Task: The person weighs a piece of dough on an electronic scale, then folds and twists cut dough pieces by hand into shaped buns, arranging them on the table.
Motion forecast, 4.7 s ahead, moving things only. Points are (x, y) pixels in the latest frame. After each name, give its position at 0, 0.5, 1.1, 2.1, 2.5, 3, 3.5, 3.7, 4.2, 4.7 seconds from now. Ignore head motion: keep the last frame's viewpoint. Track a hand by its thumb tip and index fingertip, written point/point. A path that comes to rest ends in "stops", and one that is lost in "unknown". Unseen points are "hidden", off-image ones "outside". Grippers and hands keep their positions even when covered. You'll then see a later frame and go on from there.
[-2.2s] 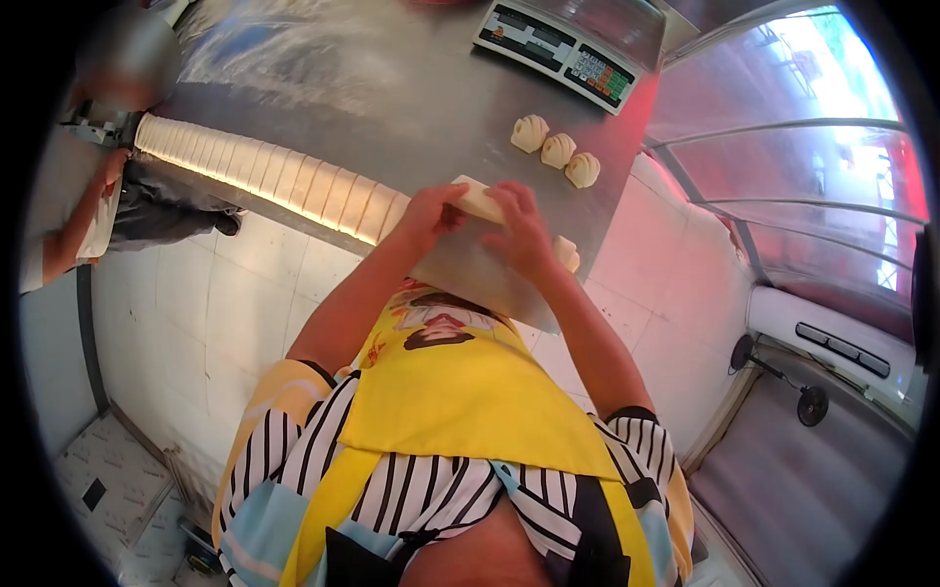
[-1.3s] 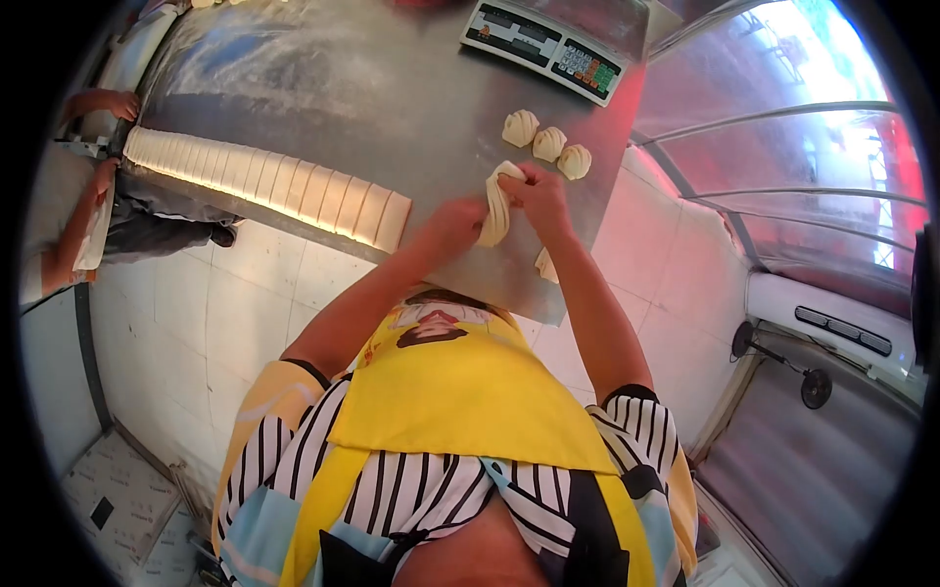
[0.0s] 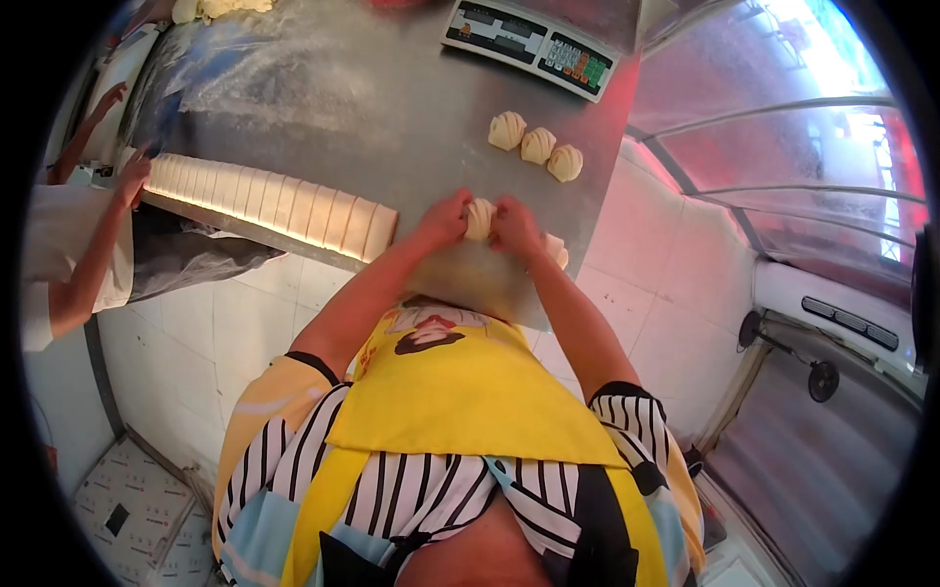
layered dough piece (twisted bun): (479, 220) (478, 222) (475, 113) stops
layered dough piece (twisted bun): (380, 235) (380, 235) (380, 235) (447, 219) (471, 229) (478, 245) (483, 221) (475, 233) (472, 216) (467, 228)
left hand: (469, 217)/(466, 206) (466, 217)/(461, 212) (466, 111)/(462, 107) (412, 204)/(441, 208) (453, 215)/(460, 218) (467, 225)/(464, 211) (467, 236)/(473, 225) (464, 235)/(468, 222) (465, 216)/(467, 211) (459, 228)/(454, 217)
right hand: (493, 224)/(494, 212) (497, 219)/(499, 211) (494, 221)/(495, 220) (459, 216)/(461, 206) (474, 235)/(484, 213) (483, 244)/(482, 230) (487, 212)/(488, 206) (483, 210)/(478, 218) (486, 203)/(478, 222) (479, 233)/(483, 223)

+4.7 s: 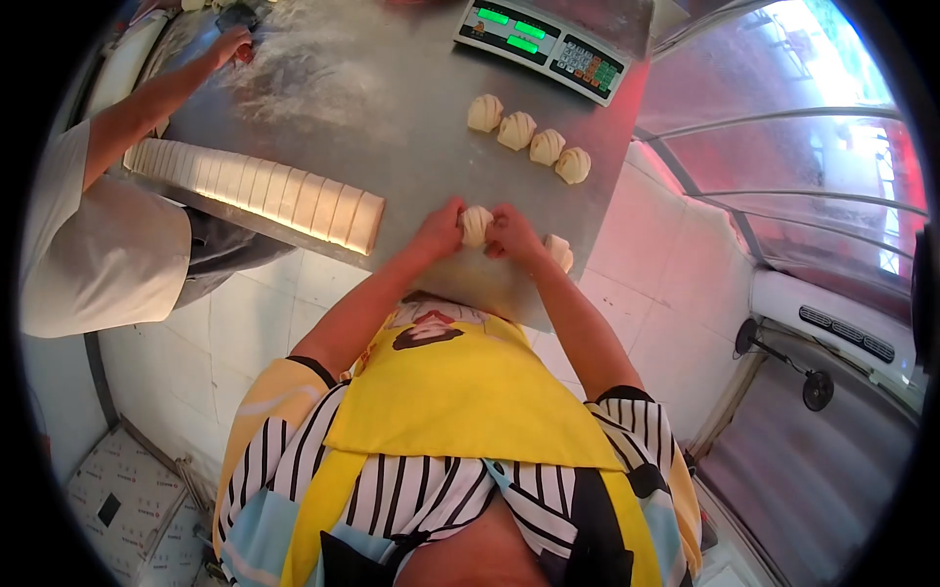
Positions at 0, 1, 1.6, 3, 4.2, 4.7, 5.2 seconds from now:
layered dough piece (twisted bun): (474, 226) (466, 206) (454, 100) stops
ragged dough end piece (twisted bun): (558, 254) (558, 254) (541, 269) (495, 224) (501, 218) (487, 214) (483, 208)
left hand: (466, 227)/(461, 215) (452, 197)/(447, 195) (450, 120)/(448, 111) (442, 199)/(443, 206) (460, 230)/(467, 216) (358, 52)/(359, 39) (218, 16)/(220, 15)
right hand: (486, 232)/(490, 222) (488, 231)/(496, 214) (535, 263)/(546, 238) (532, 229)/(543, 217) (547, 240)/(551, 218) (480, 230)/(484, 201) (477, 220)/(482, 192)

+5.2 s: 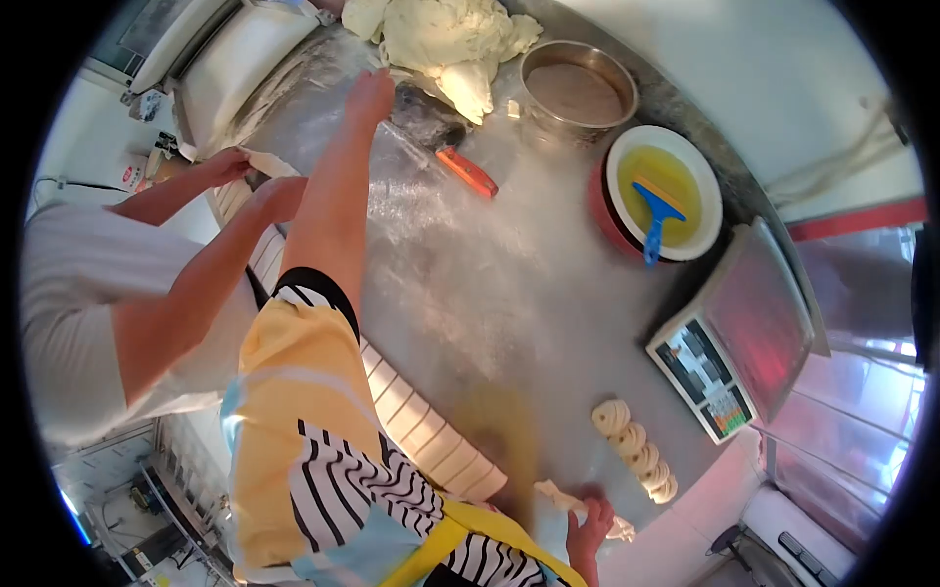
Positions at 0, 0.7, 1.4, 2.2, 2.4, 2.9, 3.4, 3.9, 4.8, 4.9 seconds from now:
ragged dough end piece (twisted bun): (580, 508) (582, 508) (584, 523) (584, 523) (584, 523) (584, 523) (598, 531) (591, 520) (603, 524) (608, 527)
small thin dough strip: hidden hidden (596, 567) (586, 542) (592, 540) (558, 539) (565, 514) (558, 505) hidden hidden
left hand: (384, 93)/(386, 89) (405, 62)/(410, 52) (591, 571)/(606, 560) (514, 341)/(516, 300) (594, 515)/(608, 499) (546, 534)/(546, 530) (557, 502)/(557, 492) (554, 496)/(547, 487) (595, 527)/(598, 521) (596, 532)/(600, 529)
right hand: (571, 517)/(587, 503) (573, 511)/(590, 503) (595, 571)/(592, 559) (601, 538)/(596, 532) (608, 539)/(604, 533) (577, 544)/(580, 540) (574, 523)/(582, 524) (559, 520)/(567, 512) (612, 529)/(619, 528) (612, 529)/(621, 528)

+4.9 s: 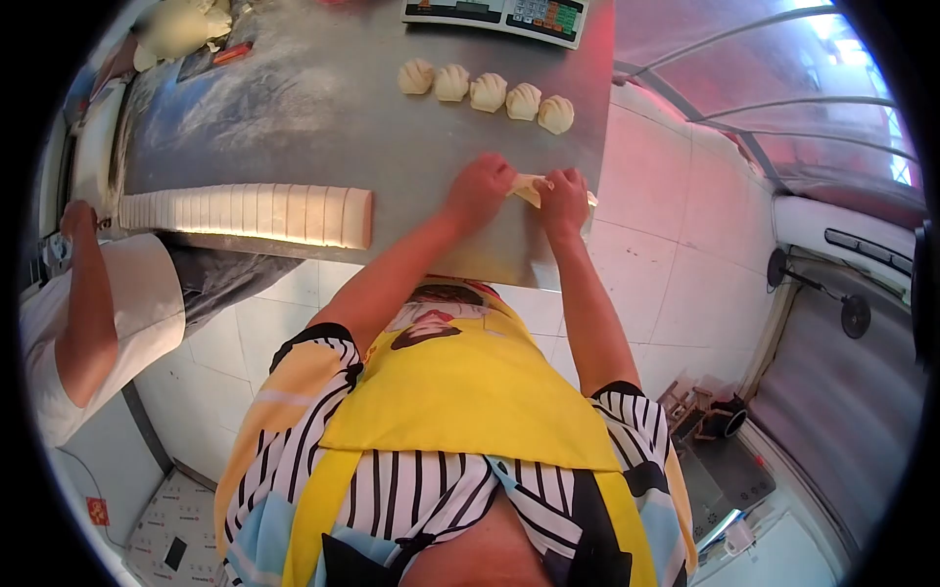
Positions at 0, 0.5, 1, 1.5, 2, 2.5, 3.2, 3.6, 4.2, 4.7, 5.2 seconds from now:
ragged dough end piece (twisted bun): (530, 186) (553, 193) (494, 180) (500, 184) (516, 196) stops
left hand: (504, 185)/(503, 177) (522, 197)/(529, 185) (492, 171)/(487, 175) (483, 172)/(474, 170) (495, 186)/(497, 170) (507, 199)/(505, 189) (503, 194)/(489, 198) (508, 193)/(499, 181) (501, 179)/(509, 180) (507, 196)/(513, 187) (498, 192)/(507, 185)
right hand: (539, 186)/(549, 180) (576, 201)/(589, 195) (500, 189)/(500, 174) (521, 193)/(515, 180) (525, 193)/(528, 178) (531, 207)/(532, 191) (538, 222)/(535, 209) (534, 212)/(542, 204) (533, 197)/(540, 186) (538, 216)/(546, 192) (532, 236)/(535, 195)

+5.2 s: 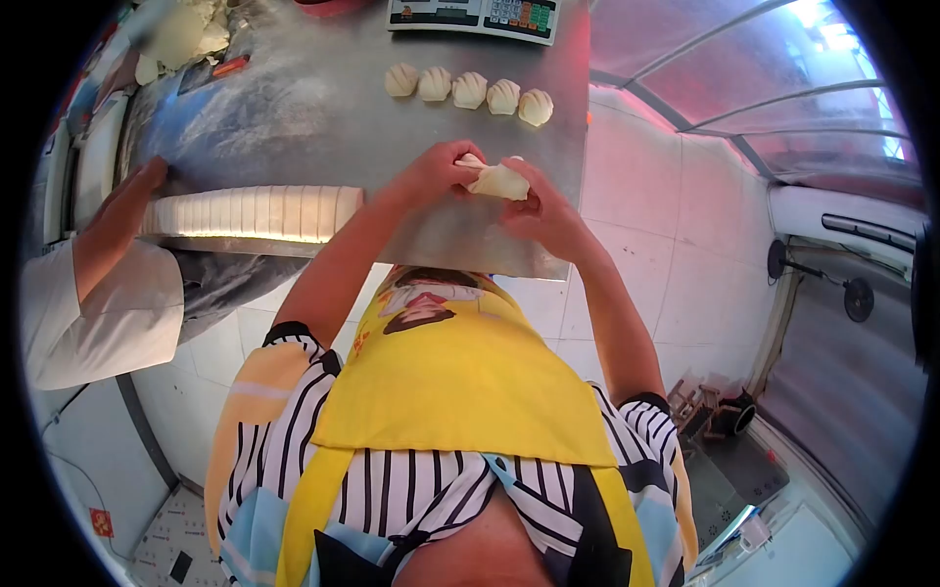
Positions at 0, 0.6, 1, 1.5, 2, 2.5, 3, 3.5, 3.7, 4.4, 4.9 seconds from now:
ragged dough end piece (twisted bun): (498, 179) (502, 187) (496, 191) (498, 184) (489, 180) (482, 188) (477, 206) (476, 203) (475, 204) (471, 205) (530, 152)
left hand: (476, 176)/(485, 170) (493, 171)/(495, 170) (483, 175)/(490, 184) (482, 200)/(493, 193) (476, 174)/(478, 164) (472, 187)/(475, 186) (464, 205)/(460, 198) (465, 198)/(459, 196) (464, 198)/(457, 196) (456, 198)/(450, 194) (494, 149)/(486, 141)
right hand: (508, 211)/(509, 173) (514, 201)/(518, 186) (509, 209)/(515, 186) (497, 172)/(507, 157) (500, 166)/(491, 171) (494, 186)/(485, 191) (485, 211)/(494, 204) (484, 206)/(490, 198) (484, 213)/(490, 200) (486, 205)/(492, 193) (542, 154)/(544, 150)

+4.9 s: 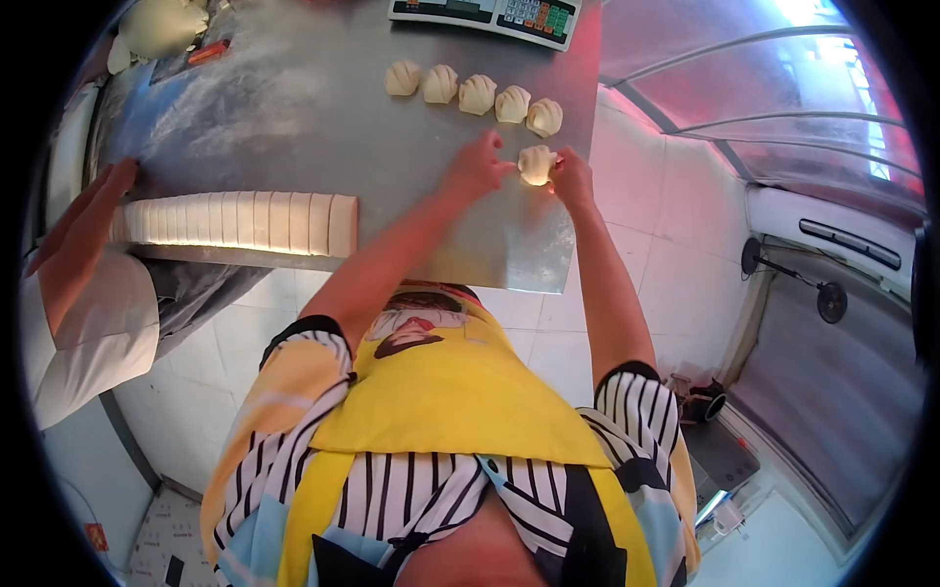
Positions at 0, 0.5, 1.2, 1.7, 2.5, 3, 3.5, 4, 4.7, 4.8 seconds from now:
layered dough piece (twisted bun): (342, 226) (342, 226) (392, 220) (422, 252) (409, 279) (382, 257) (405, 194) (440, 207) (469, 224) (466, 221)
left hand: (505, 165)/(496, 155) (372, 225)/(372, 224) (375, 240)/(382, 213) (406, 218)/(437, 236) (417, 245)/(432, 269) (372, 243)/(388, 236) (380, 182)/(380, 181) (418, 203)/(420, 196) (454, 238)/(456, 228) (453, 229)/(452, 219)
right hand: (549, 169)/(551, 164) (450, 210)/(455, 193) (401, 225)/(404, 200) (445, 224)/(442, 211) (434, 266)/(433, 253) (370, 138)/(362, 125) (419, 202)/(419, 195) (456, 222)/(457, 199) (465, 196)/(462, 200) (467, 197)/(461, 203)

